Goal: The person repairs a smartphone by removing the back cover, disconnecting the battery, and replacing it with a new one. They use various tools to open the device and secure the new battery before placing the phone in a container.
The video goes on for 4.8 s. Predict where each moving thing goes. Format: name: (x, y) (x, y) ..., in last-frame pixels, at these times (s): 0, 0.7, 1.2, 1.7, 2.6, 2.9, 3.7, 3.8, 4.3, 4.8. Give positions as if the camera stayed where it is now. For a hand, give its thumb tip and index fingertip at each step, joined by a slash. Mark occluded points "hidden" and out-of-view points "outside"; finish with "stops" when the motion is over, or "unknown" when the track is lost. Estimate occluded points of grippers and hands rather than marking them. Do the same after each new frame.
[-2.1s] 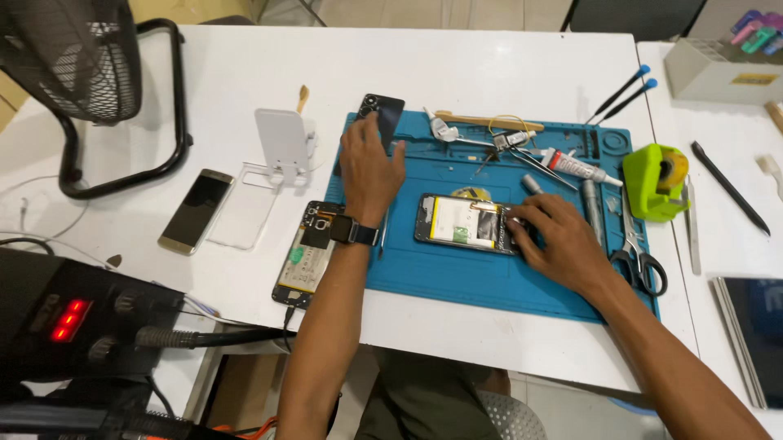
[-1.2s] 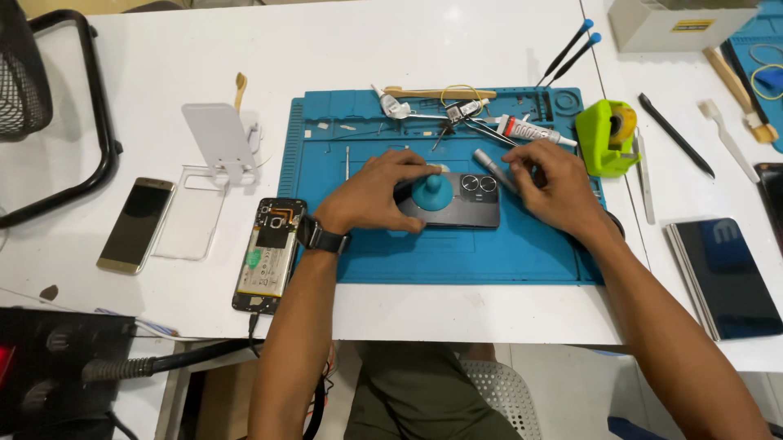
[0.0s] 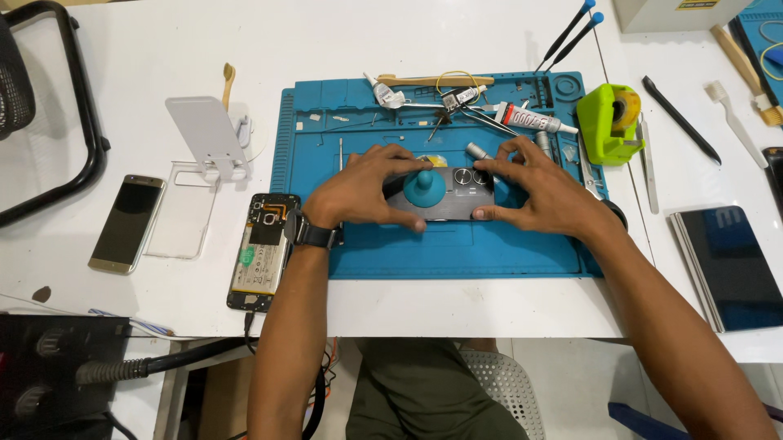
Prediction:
dark phone back cover: (448, 196) (442, 175) (440, 182) (440, 180) (451, 197) (448, 196) (465, 188) (478, 175) (480, 163) (476, 175)
dual-camera smartphone body: hidden (431, 203) (419, 208) (421, 211) (449, 200) (446, 200) (463, 188) (473, 175) (480, 163) (476, 173)
teal suction cup: (425, 187) (420, 160) (421, 167) (418, 170) (428, 186) (425, 186) (436, 187) (455, 181) (451, 232) (451, 232)
left hand: (426, 230)/(427, 166) (416, 185)/(420, 149) (417, 200)/(421, 157) (417, 208)/(423, 158) (425, 229)/(427, 169) (422, 230)/(423, 169) (437, 210)/(441, 158) (451, 211)/(454, 140) (434, 151)/(440, 139) (466, 161)/(462, 151)
right hand: (475, 218)/(474, 167) (438, 239)/(436, 227) (428, 241)/(419, 223) (446, 228)/(449, 225) (480, 218)/(481, 171) (478, 216)/(479, 170) (489, 177)/(491, 154) (506, 157)/(508, 134) (521, 140)/(531, 120) (485, 163)/(510, 145)

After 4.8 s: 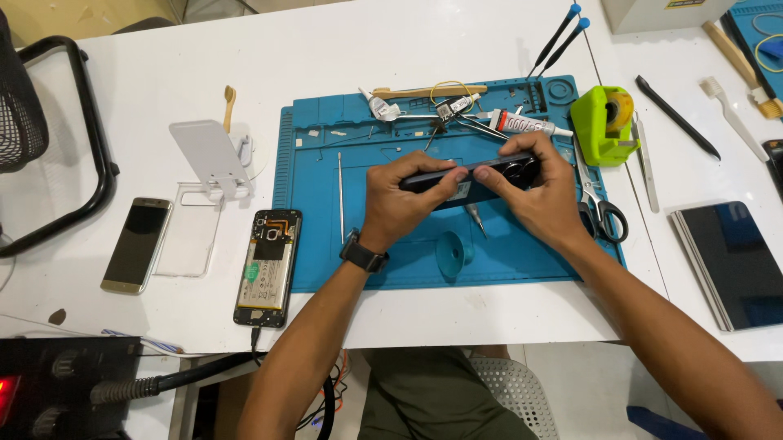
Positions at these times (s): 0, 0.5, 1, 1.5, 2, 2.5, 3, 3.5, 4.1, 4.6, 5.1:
dark phone back cover: (471, 182) (476, 173) (484, 172) (468, 162) (486, 136) (477, 133) (340, 242) hidden outside outside outside
dual-camera smartphone body: (471, 180) (476, 171) (484, 169) (468, 162) (486, 136) (477, 133) (340, 242) hidden outside outside outside
left hand: (460, 170)/(455, 160) (436, 156)/(447, 154) (435, 161)/(455, 158) (389, 144)/(416, 139) (473, 182)/(455, 165) (449, 162)/(451, 145) (362, 214)/(371, 196) outside outside outside outside
right hand: (480, 169)/(504, 151) (498, 154)/(509, 150) (519, 151)/(527, 148) (499, 147)/(542, 102) (510, 166)/(536, 123) (510, 145)/(510, 130) (413, 211)/(392, 178) outside outside outside outside

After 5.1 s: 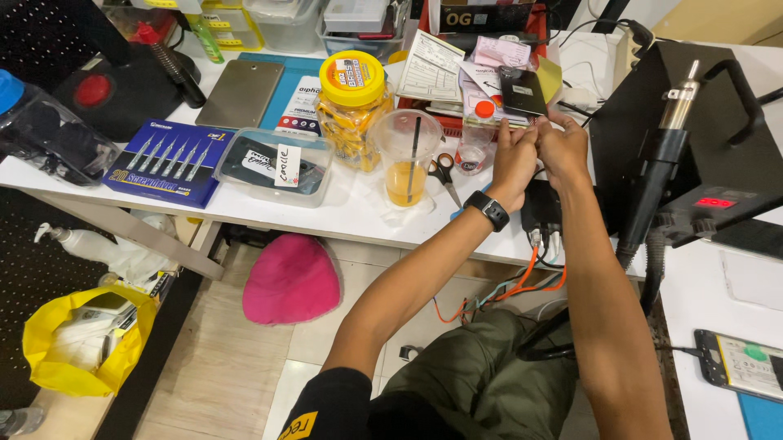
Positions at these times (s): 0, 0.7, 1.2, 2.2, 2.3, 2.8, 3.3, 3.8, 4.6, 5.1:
plastic jar with yellow lid: (354, 110) (354, 110) (354, 110) (354, 110) (358, 104) (298, 65) (197, 64) (226, 66) stops
left hand: (533, 127)/(503, 120) (542, 134)/(504, 122) (482, 240)/(491, 227) (368, 138)/(325, 92) (377, 138)/(320, 78) (325, 92)/(259, 36) (216, 85)/(150, 29) (241, 85)/(187, 30) (355, 210)/(350, 196) (499, 221)/(501, 199)
right hand: (542, 114)/(548, 113) (530, 126)/(536, 118) (542, 175)/(546, 159) (541, 209)/(546, 196) (541, 212)/(546, 193) (539, 213)/(545, 193) (543, 211)/(545, 191) (540, 212)/(544, 191) (538, 218)/(538, 199) (539, 235)/(545, 210)

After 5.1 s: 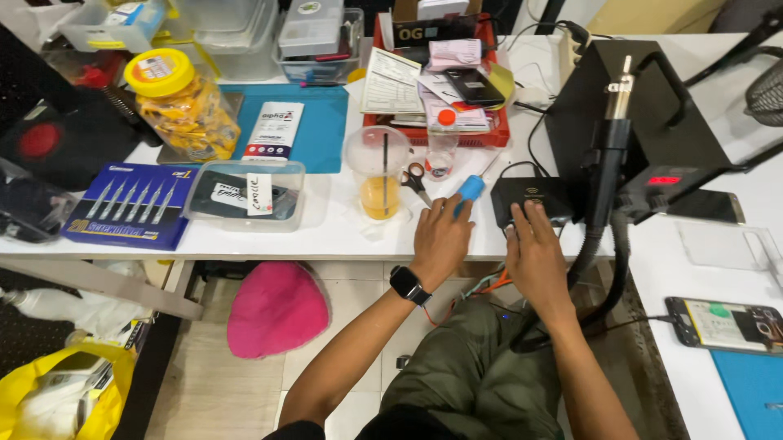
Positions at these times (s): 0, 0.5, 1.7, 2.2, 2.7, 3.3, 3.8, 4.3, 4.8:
black backless smartphone with charging cable: (727, 326) (727, 326) (727, 326) (727, 326) (727, 326) (768, 341) outside outside outside
left hand: (472, 222)/(471, 201) (574, 234)/(569, 204) outside outside outside (776, 373)/(773, 314) outside outside outside
right hand: (511, 231)/(513, 207) (635, 303)/(641, 273) outside outside outside outside outside outside outside

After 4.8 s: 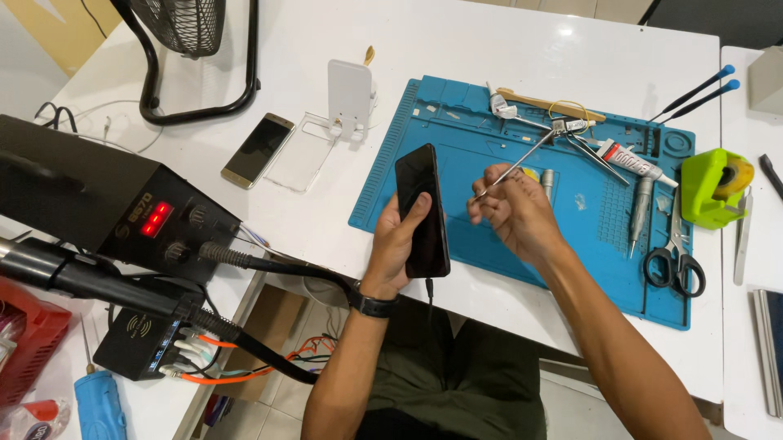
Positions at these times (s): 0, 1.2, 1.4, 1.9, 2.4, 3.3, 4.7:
thin metal pry tool: (514, 166) (502, 189) (502, 189) (522, 176) (524, 170) (493, 193) (497, 195)
left hand: (428, 192)/(426, 194) (431, 203)/(433, 198) (432, 202)/(432, 198) (401, 194)/(423, 185) (408, 200)/(428, 184) (430, 219)/(429, 205) (447, 231)/(429, 210)
right hand: (489, 188)/(486, 179) (458, 202)/(469, 197) (458, 202)/(469, 197) (478, 185)/(488, 180) (478, 186)/(484, 179) (454, 207)/(465, 200) (452, 211)/(464, 204)

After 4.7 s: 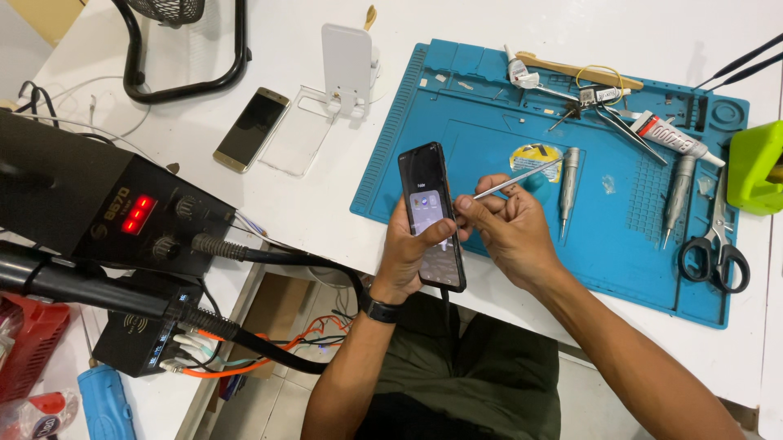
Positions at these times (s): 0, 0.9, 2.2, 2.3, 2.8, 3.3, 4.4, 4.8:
black backless smartphone with charging cable: (432, 216) (433, 214) (296, 418) hidden hidden hidden hidden hidden
thin metal pry tool: (514, 181) (528, 168) hidden hidden hidden hidden hidden hidden
left hand: (456, 223)/(437, 198) (423, 191)/(434, 179) outside outside outside outside outside unknown
right hand: (463, 200)/(476, 191) (475, 187)/(486, 179) outside outside outside outside outside unknown

